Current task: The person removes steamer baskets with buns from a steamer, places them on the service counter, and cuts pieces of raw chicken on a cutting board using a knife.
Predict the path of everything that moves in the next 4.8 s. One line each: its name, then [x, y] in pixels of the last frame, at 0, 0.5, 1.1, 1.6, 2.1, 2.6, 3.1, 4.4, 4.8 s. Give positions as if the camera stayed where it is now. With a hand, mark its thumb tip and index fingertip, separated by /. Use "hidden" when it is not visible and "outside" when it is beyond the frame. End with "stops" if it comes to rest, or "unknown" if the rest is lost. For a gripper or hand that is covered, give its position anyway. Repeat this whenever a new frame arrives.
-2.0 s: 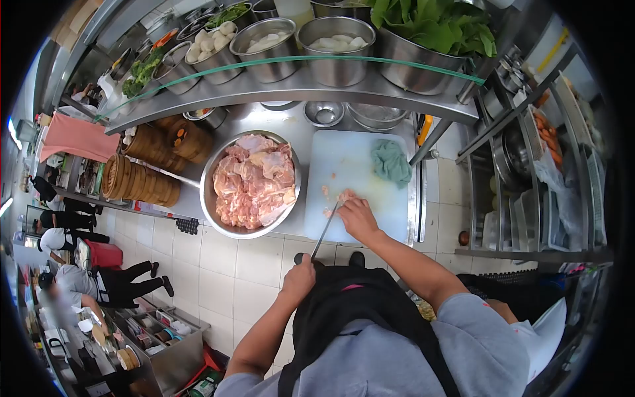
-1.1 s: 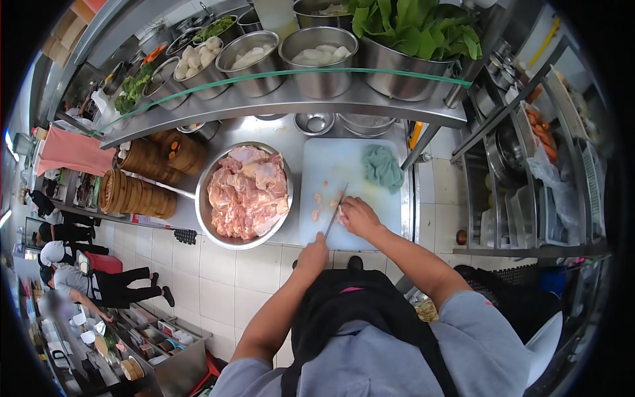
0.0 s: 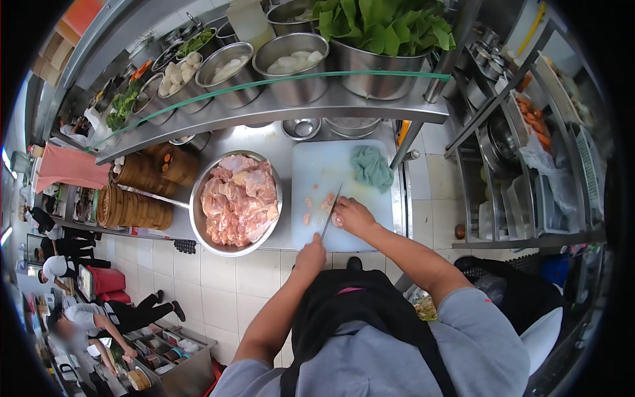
kitchen knife with yellow handle: [327, 222] [322, 238] [323, 239] [312, 233] [312, 235] [324, 220] [310, 232] [319, 241] [335, 221]
left hand: [321, 242]/[316, 238] [313, 259]/[308, 256] [317, 260]/[311, 257] [308, 253]/[301, 249] [306, 254]/[300, 252] [315, 242]/[312, 239] [305, 253]/[299, 251] [312, 263]/[308, 259] [328, 242]/[324, 239]
right hand: [339, 214]/[336, 209] [342, 214]/[341, 208] [341, 218]/[340, 212] [349, 206]/[347, 200] [340, 208]/[337, 208] [338, 209]/[333, 207] [339, 203]/[336, 202] [346, 207]/[347, 204] [344, 210]/[342, 209]

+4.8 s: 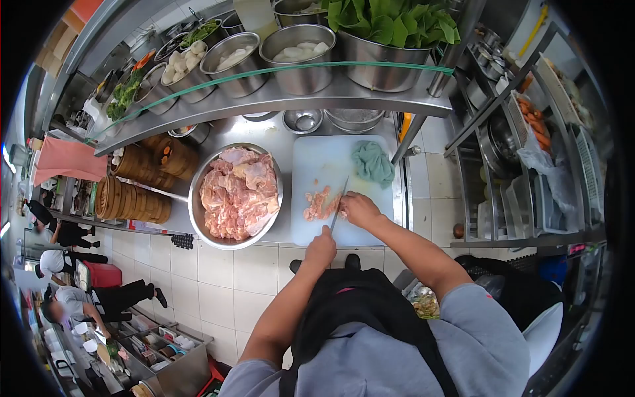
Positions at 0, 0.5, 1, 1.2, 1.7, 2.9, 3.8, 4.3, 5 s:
kitchen knife with yellow handle: [335, 215] [313, 225] [322, 228] [328, 210] [313, 234] [339, 218] [322, 222] [301, 235] [300, 229]
left hand: [328, 237]/[324, 233] [307, 246]/[302, 244] [312, 249]/[310, 245] [320, 233]/[317, 228] [309, 253]/[303, 251] [332, 236]/[327, 234] [315, 241]/[312, 235] [298, 256]/[293, 251] [291, 254]/[288, 249]
right hand: [344, 204]/[343, 203] [337, 198]/[342, 195] [340, 205]/[337, 201] [342, 205]/[339, 201] [347, 205]/[342, 206] [353, 207]/[349, 207] [347, 200]/[348, 189] [328, 228]/[332, 205] [343, 209]/[345, 204]

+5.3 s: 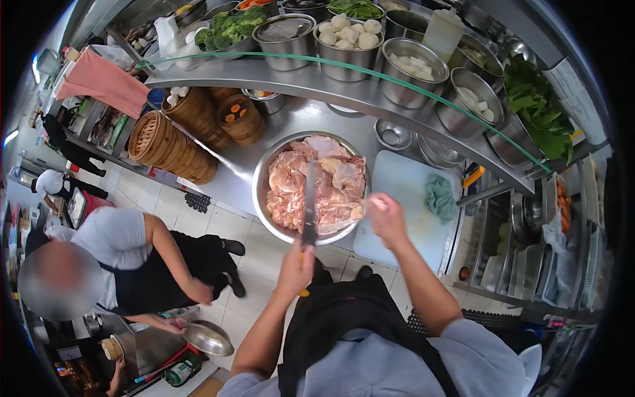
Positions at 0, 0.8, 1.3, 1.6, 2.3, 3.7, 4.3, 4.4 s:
kitchen knife with yellow handle: [310, 218] [289, 200] [350, 215] [371, 233] [376, 220] [378, 239] [368, 246] [362, 252]
raw chicken thigh: [341, 215] [352, 220] [403, 228] [396, 226] [406, 222] [395, 219] [400, 231] [402, 232]
left hand: [311, 244]/[308, 245] [294, 221]/[293, 220] [339, 237]/[338, 234] [362, 253]/[356, 250] [370, 240]/[363, 240] [368, 254]/[363, 247] [357, 262]/[352, 254] [350, 269]/[345, 260]
right hand: [365, 199]/[366, 199] [347, 219]/[346, 209] [417, 229]/[419, 221] [405, 227]/[405, 217] [415, 215]/[404, 211] [398, 223]/[407, 215] [405, 227]/[411, 218] [404, 231]/[412, 222]

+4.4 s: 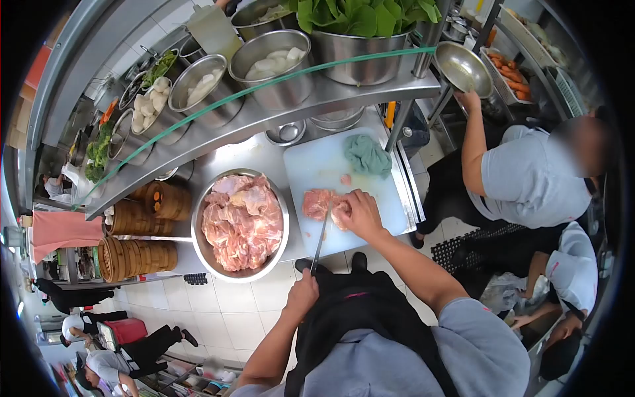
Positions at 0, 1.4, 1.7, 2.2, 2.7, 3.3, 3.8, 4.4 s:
kitchen knife with yellow handle: [317, 253] [320, 253] [324, 251] [302, 266] [308, 267] [262, 276] [309, 232] [323, 253]
raw chicken thigh: [341, 213] [366, 201] [366, 201] [366, 201] [366, 201] [365, 200] [333, 210] [338, 217]
left hand: [314, 274]/[307, 268] [317, 277]/[309, 274] [324, 270]/[318, 266] [306, 290]/[300, 288] [307, 291]/[301, 289] [269, 305]/[266, 305] [309, 254]/[303, 250] [317, 265]/[317, 275]
right hand: [342, 213]/[343, 199] [336, 220]/[336, 219] [335, 221]/[334, 221] [331, 226]/[325, 218] [313, 231]/[314, 226] [376, 198]/[385, 189] [342, 216]/[341, 207] [345, 216]/[339, 211]

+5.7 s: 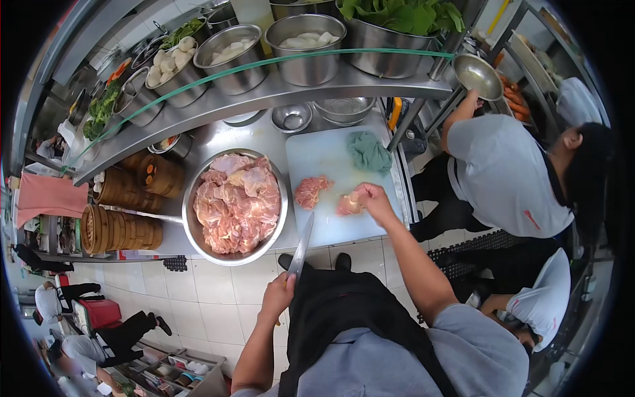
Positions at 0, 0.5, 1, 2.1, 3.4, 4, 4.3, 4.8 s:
kitchen knife with yellow handle: [299, 256] [307, 237] [324, 236] [323, 244] [345, 239] [297, 247] [309, 191] [308, 241]
raw chicken thigh: [351, 202] [340, 197] [351, 203] [347, 210] [340, 208] [332, 206] [324, 193] [343, 197]
raw chicken portion: [311, 191] [311, 191] [311, 191] [311, 191] [311, 191] [311, 191] [315, 155] [315, 156]
left hand: [293, 273]/[290, 279] [303, 259]/[300, 256] [314, 254]/[311, 260] [317, 262]/[313, 269] [339, 253]/[337, 262] [293, 264]/[292, 270] [311, 211]/[307, 214] [308, 266]/[301, 266]
right hand: [357, 195]/[354, 193] [352, 202]/[354, 194] [358, 204]/[362, 198] [358, 207]/[357, 201] [361, 212]/[358, 208] [338, 204]/[343, 205] [330, 187]/[331, 189] [335, 200]/[333, 199]

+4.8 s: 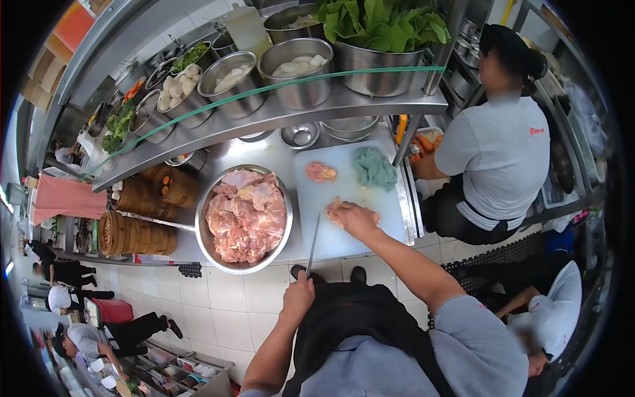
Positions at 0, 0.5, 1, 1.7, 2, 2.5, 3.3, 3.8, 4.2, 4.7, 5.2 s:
kitchen knife with yellow handle: [312, 254] [315, 247] [318, 243] [325, 233] [318, 250] [328, 222] [332, 227] [328, 241] [320, 235] [330, 230] [322, 248]
left hand: [311, 277]/[304, 277] [311, 271]/[303, 267] [315, 263]/[310, 262] [322, 253]/[316, 251] [311, 272]/[306, 270] [326, 246]/[320, 243] [325, 247]/[321, 245] [324, 260]/[318, 258] [312, 255]/[307, 253] [325, 247]/[319, 245] [315, 267]/[309, 263]

